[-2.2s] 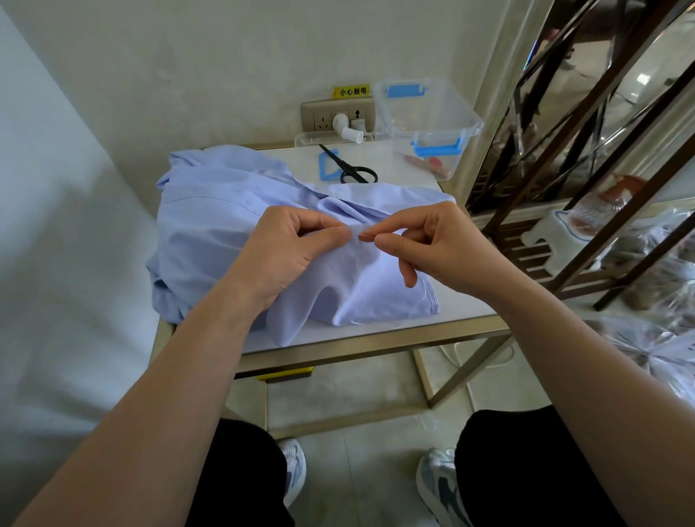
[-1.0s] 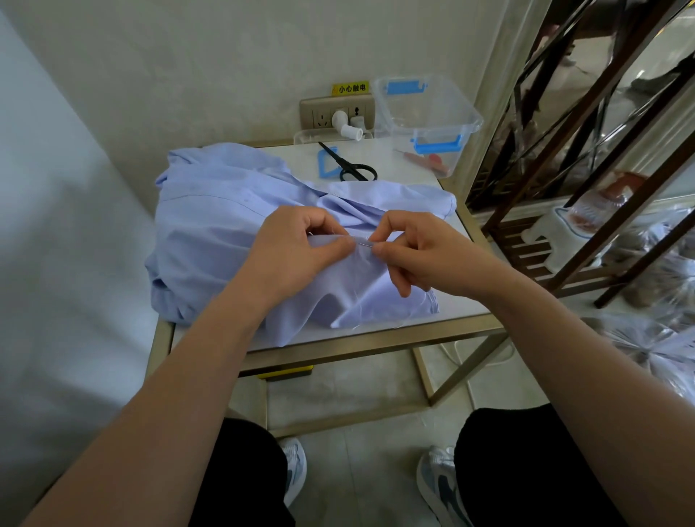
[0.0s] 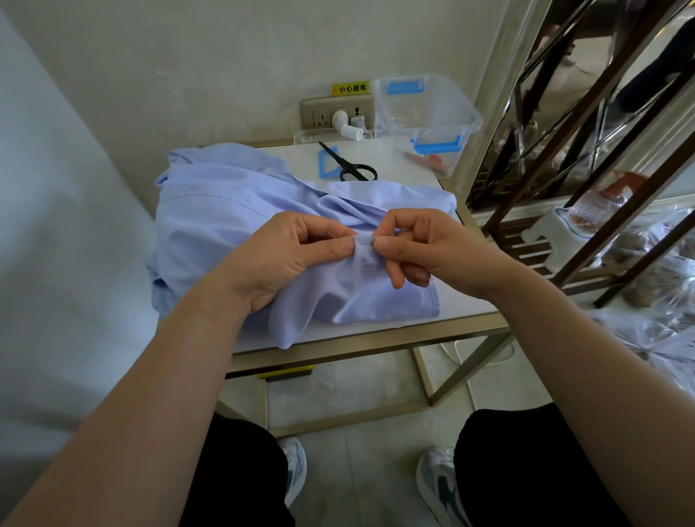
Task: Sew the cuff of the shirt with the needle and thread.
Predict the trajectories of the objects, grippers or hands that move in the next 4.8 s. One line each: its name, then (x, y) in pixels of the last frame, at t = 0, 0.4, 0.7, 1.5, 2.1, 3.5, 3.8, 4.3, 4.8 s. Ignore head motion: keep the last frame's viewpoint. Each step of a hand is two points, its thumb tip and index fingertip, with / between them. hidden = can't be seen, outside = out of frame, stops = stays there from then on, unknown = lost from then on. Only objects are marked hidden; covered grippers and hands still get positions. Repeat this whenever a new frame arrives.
sewing needle with white thread: (364, 242) (362, 242) (363, 225) (365, 290) (367, 349) (376, 235) (374, 242) (375, 272) (413, 211)
left hand: (356, 246)/(363, 246) (361, 244)/(369, 255) (348, 229)/(352, 238) (371, 235)/(368, 247) (333, 213)/(337, 220) (352, 221)/(357, 231) (351, 221)/(352, 236) (343, 218)/(348, 227) (347, 223)/(351, 231)
right hand: (375, 245)/(378, 252) (369, 240)/(381, 251) (389, 223)/(376, 218) (362, 238)/(360, 231) (374, 351)/(376, 356) (347, 238)/(369, 245) (355, 244)/(365, 255) (362, 286)/(370, 291) (429, 213)/(407, 207)

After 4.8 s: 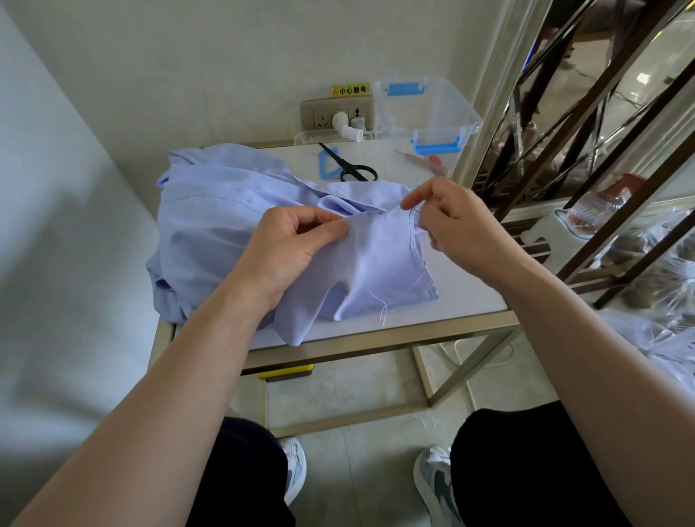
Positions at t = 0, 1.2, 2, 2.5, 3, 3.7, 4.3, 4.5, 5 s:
sewing needle with white thread: (413, 211) (373, 242) (378, 246) (374, 247) (375, 241) (359, 242) (348, 235) (347, 230) (371, 270)
left hand: (347, 222)/(352, 230) (350, 240)/(341, 262) (349, 239)/(350, 248) (355, 242)/(350, 246) (355, 241)/(362, 246) (364, 248)/(372, 255) (367, 244)/(366, 252) (362, 235)/(360, 243) (343, 226)/(343, 243)
right hand: (429, 212)/(407, 207) (396, 245)/(385, 246) (398, 250)/(401, 249) (395, 256)/(401, 252) (391, 238)/(386, 240) (377, 241)/(376, 248) (377, 239)/(377, 241) (372, 231)/(371, 219) (359, 258)/(363, 260)

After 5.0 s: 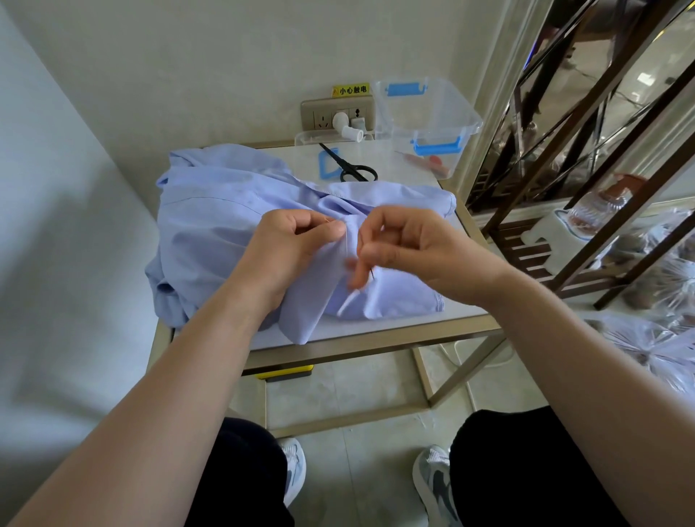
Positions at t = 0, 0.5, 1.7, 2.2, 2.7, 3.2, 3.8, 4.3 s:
light blue shirt: (248, 222) (247, 221) (247, 222) (247, 222) (245, 220) (238, 219) (243, 223) (229, 217)
sewing needle with white thread: (370, 271) (378, 229) (370, 242) (380, 236) (389, 230) (386, 231) (389, 233) (394, 235)
left hand: (342, 227)/(342, 244) (347, 222)/(349, 232) (354, 227)/(354, 241) (356, 231)/(356, 242) (300, 281)/(326, 257) (268, 281)/(304, 268) (338, 283)/(322, 282) (322, 254)/(324, 238)
right hand: (358, 259)/(362, 261) (358, 246)/(372, 243) (356, 251)/(368, 258) (376, 226)/(371, 211) (371, 241)/(385, 253) (367, 242)/(384, 254) (370, 243)/(388, 256) (373, 247)/(389, 258)

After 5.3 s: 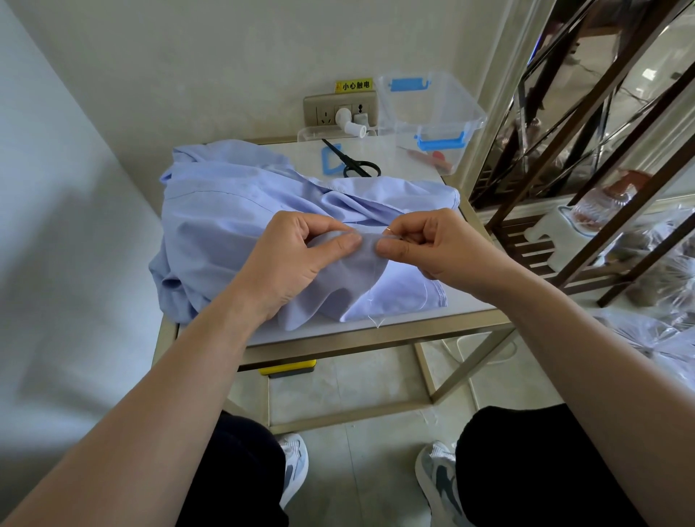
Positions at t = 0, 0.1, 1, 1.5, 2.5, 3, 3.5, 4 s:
sewing needle with white thread: (393, 235) (388, 221) (380, 239) (376, 247) (374, 244) (376, 242) (367, 233) (353, 226)
right hand: (378, 244)/(384, 251) (394, 237)/(378, 224) (400, 241)/(370, 237) (403, 254)/(365, 216) (391, 245)/(375, 248) (390, 243)/(378, 246) (390, 233)/(371, 227) (381, 226)/(373, 207)

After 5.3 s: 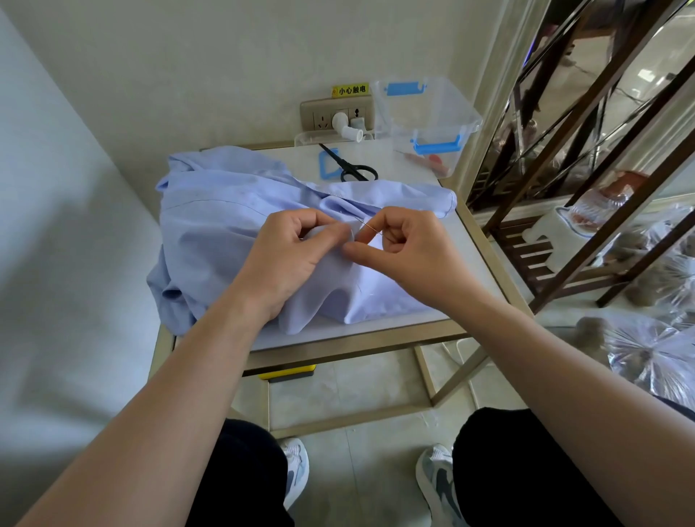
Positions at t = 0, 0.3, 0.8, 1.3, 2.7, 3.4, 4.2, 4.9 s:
sewing needle with white thread: (365, 234) (367, 341) (356, 236) hidden (365, 241) (365, 244) (365, 255) (363, 249)
left hand: (346, 226)/(350, 240) (338, 222)/(342, 237) (349, 228)/(349, 245) (343, 225)/(347, 238) (346, 237)/(348, 240) (346, 236)/(352, 242) (352, 251)/(354, 254) (348, 244)/(351, 248)
right hand: (348, 244)/(366, 248) (366, 331)/(373, 329) (349, 246)/(362, 255) (370, 248)/(371, 240) (380, 238)/(371, 244) (382, 244)/(364, 247) (378, 257)/(377, 261) (375, 250)/(374, 253)

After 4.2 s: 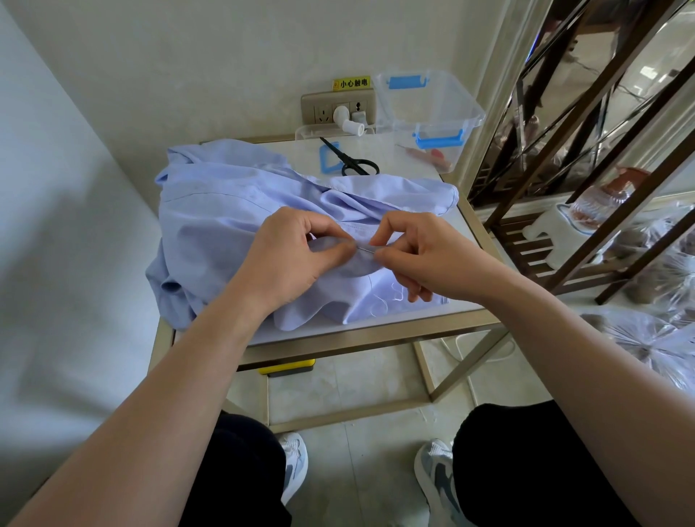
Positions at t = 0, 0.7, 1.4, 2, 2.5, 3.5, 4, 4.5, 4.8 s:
sewing needle with white thread: (366, 249) (364, 242) (367, 244) (360, 248) (351, 239) (369, 217) (376, 219) (369, 293) (385, 221)
left hand: (354, 245)/(355, 247) (349, 238)/(352, 241) (350, 242)/(358, 249) (360, 251)/(365, 256) (355, 241)/(362, 250) (346, 228)/(346, 242) (349, 224)/(350, 233) stops
right hand: (379, 251)/(378, 255) (376, 244)/(376, 247) (381, 244)/(371, 247) (366, 247)/(373, 255) (379, 236)/(366, 226) (367, 237)/(365, 240) (354, 242)/(368, 241) (359, 317)/(366, 314) (362, 226)/(377, 233)

